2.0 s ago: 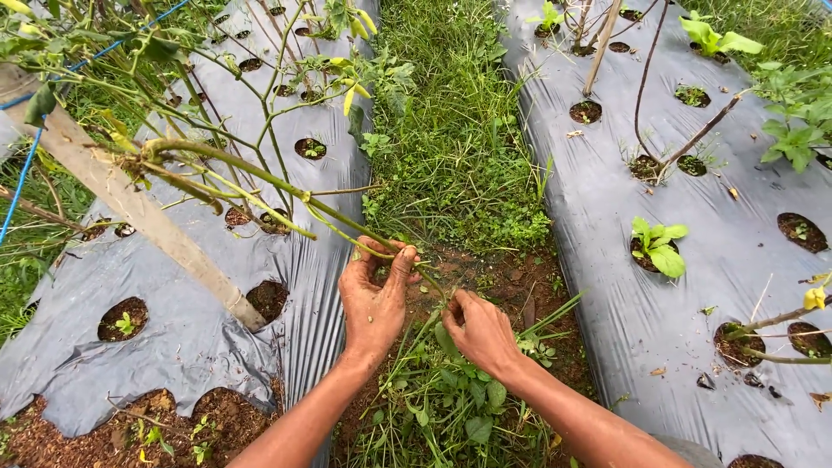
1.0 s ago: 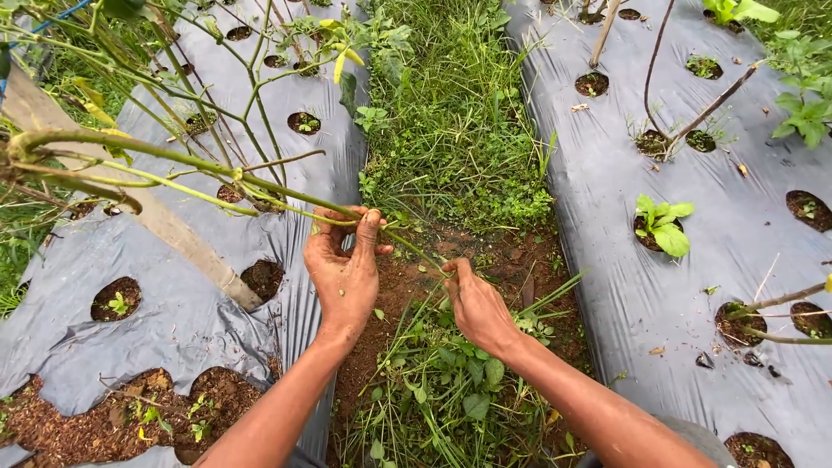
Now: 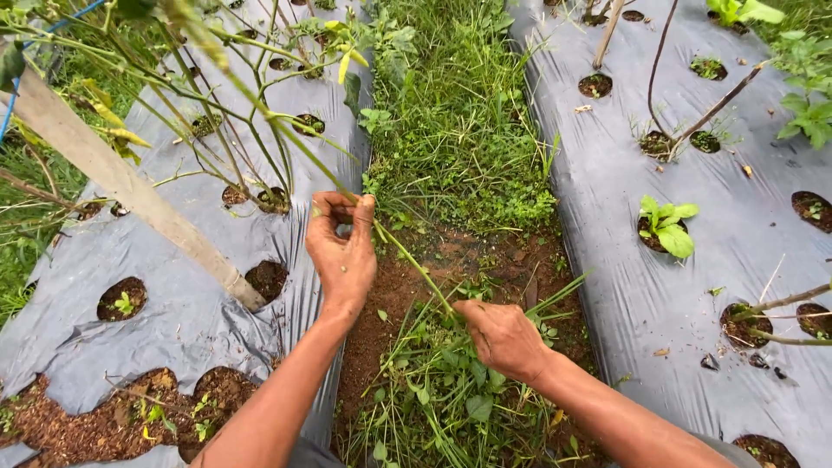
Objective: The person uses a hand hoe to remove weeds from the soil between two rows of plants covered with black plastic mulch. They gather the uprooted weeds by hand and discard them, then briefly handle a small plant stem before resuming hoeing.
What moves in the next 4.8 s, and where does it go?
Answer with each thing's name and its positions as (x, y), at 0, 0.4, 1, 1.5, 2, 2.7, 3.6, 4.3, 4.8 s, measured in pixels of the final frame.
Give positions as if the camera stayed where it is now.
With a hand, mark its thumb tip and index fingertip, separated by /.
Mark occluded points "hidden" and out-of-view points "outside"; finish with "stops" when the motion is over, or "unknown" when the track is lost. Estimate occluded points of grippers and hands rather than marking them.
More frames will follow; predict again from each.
uprooted green plant stem: (296, 140) (282, 139) (272, 148) (289, 128) (319, 127) (367, 145) (321, 154) (358, 154) (369, 154)
left hand: (360, 193)/(355, 204) (361, 183)/(354, 195) (371, 190)/(368, 197) (374, 200)/(368, 205) (390, 205)/(378, 213) (422, 224)/(410, 231) (404, 215)/(393, 221) (420, 229)/(411, 234) (439, 242)/(434, 243)
right hand: (476, 314)/(459, 314) (480, 309)/(471, 279) (430, 319)/(425, 311) (440, 322)/(428, 333) (456, 320)/(433, 308) (440, 307)/(430, 313) (456, 284)/(442, 290) (448, 306)/(432, 282) (453, 291)/(428, 292)

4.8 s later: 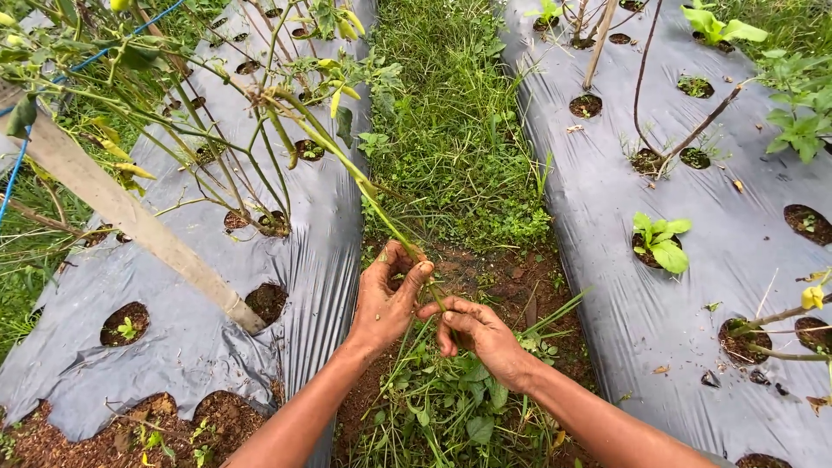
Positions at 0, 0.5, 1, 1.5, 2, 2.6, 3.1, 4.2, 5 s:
uprooted green plant stem: (360, 182) (448, 209) (371, 196) (400, 202) (390, 216) (419, 241) (420, 253) (408, 291) (416, 348)
curved hand hoe with wooden handle: hidden hidden hidden hidden hidden hidden hidden (541, 366) (516, 371)
left hand: (429, 266)/(425, 266) (454, 285)/(447, 286) (428, 263)/(420, 270) (448, 286)/(443, 288) (447, 286)/(444, 288) (457, 292)/(458, 298) (432, 275)/(440, 295) (410, 339)/(407, 345) (439, 432)/(421, 397)
right hand: (445, 313)/(421, 314) (450, 320)/(436, 323) (464, 318)/(434, 320) (440, 317)/(429, 300) (447, 309)/(435, 318) (459, 312)/(444, 317) (442, 333)/(432, 339) (532, 368)/(539, 367) (511, 398)/(516, 396)

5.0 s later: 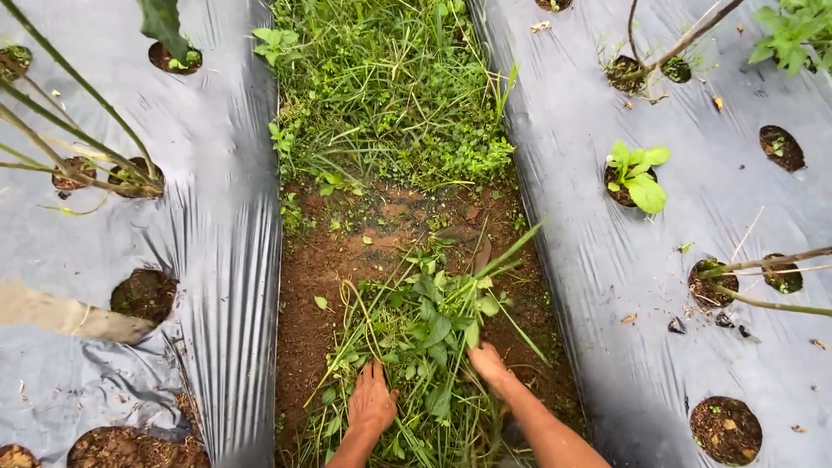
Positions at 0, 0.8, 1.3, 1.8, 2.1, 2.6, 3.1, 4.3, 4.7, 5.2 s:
curved hand hoe with wooden handle: (473, 319) (519, 284) (533, 288) (522, 309) (538, 287) (544, 289) (531, 291) (516, 343) (499, 299) (470, 268)
pile of pulled leafy weeds: (422, 358) (422, 358) (422, 358) (422, 358) (422, 358) (422, 358) (422, 358) (435, 369) (444, 342) (444, 342)
left hand: (398, 392)/(375, 358) (394, 396)/(378, 363) (393, 397)/(379, 361) (389, 387)/(380, 355) (390, 392)/(380, 357) (388, 392)/(381, 354) (389, 391)/(383, 356) (402, 366)/(392, 343) (400, 307)/(396, 309) (428, 239)/(419, 221)
right hand: (471, 351)/(475, 346) (487, 323)/(498, 315) (509, 335)/(514, 332) (505, 361)/(523, 334) (518, 340)/(530, 331) (534, 341)/(546, 329) (522, 347)/(536, 331) (478, 404)/(503, 370) (476, 340)/(484, 334) (454, 291)/(452, 294)

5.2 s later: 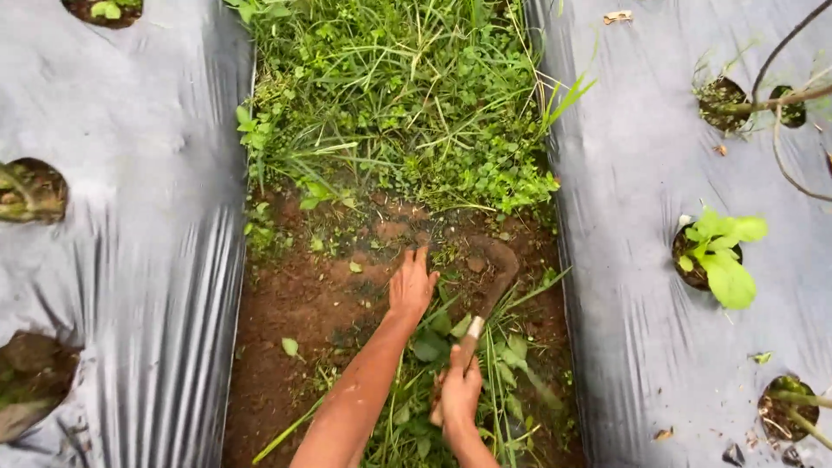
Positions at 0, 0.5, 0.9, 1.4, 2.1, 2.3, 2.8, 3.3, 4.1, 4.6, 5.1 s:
curved hand hoe with wooden handle: (478, 324) (493, 332) (481, 334) (549, 336) (483, 302) (496, 277) (447, 307) (462, 256) (424, 240) (446, 229) (408, 276)
left hand: (432, 275)/(423, 252) (431, 268)/(435, 270) (389, 254)/(391, 251) (498, 239)/(531, 217) (431, 233)/(439, 232) (395, 247)/(401, 248) (375, 246)/(371, 246) (296, 392)/(293, 378) (324, 400)/(323, 395) (316, 394)/(316, 387) (323, 390)/(322, 382)
right hand: (457, 353)/(453, 351) (461, 356)/(449, 361) (453, 363)/(441, 365) (497, 355)/(499, 357) (455, 319)/(451, 323) (463, 295)/(458, 301) (426, 325)/(420, 325) (441, 276)/(433, 278) (417, 254)/(408, 281) (433, 244)/(416, 274) (405, 297)/(397, 318)

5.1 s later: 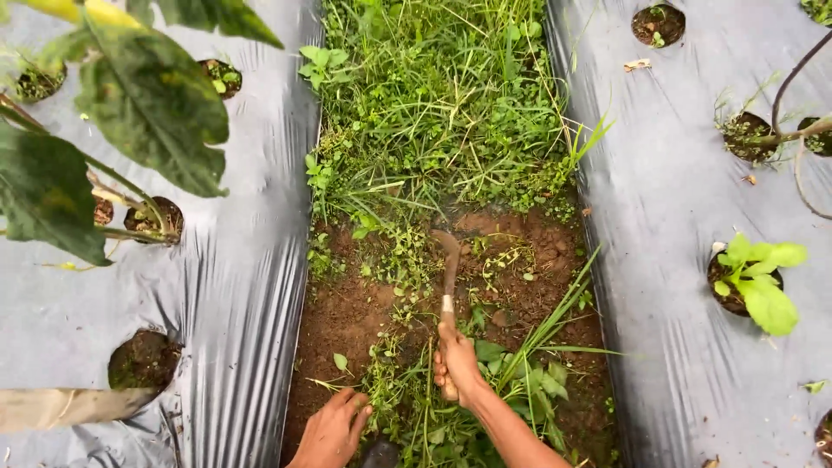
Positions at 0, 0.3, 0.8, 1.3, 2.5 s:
curved hand hoe with wooden handle: (447, 299) (502, 303) (499, 308) (535, 320) (526, 323)
right hand: (445, 319)/(437, 340) (487, 317)/(482, 340) (481, 333)/(466, 343) (511, 330)/(506, 341) (492, 343)/(487, 342)

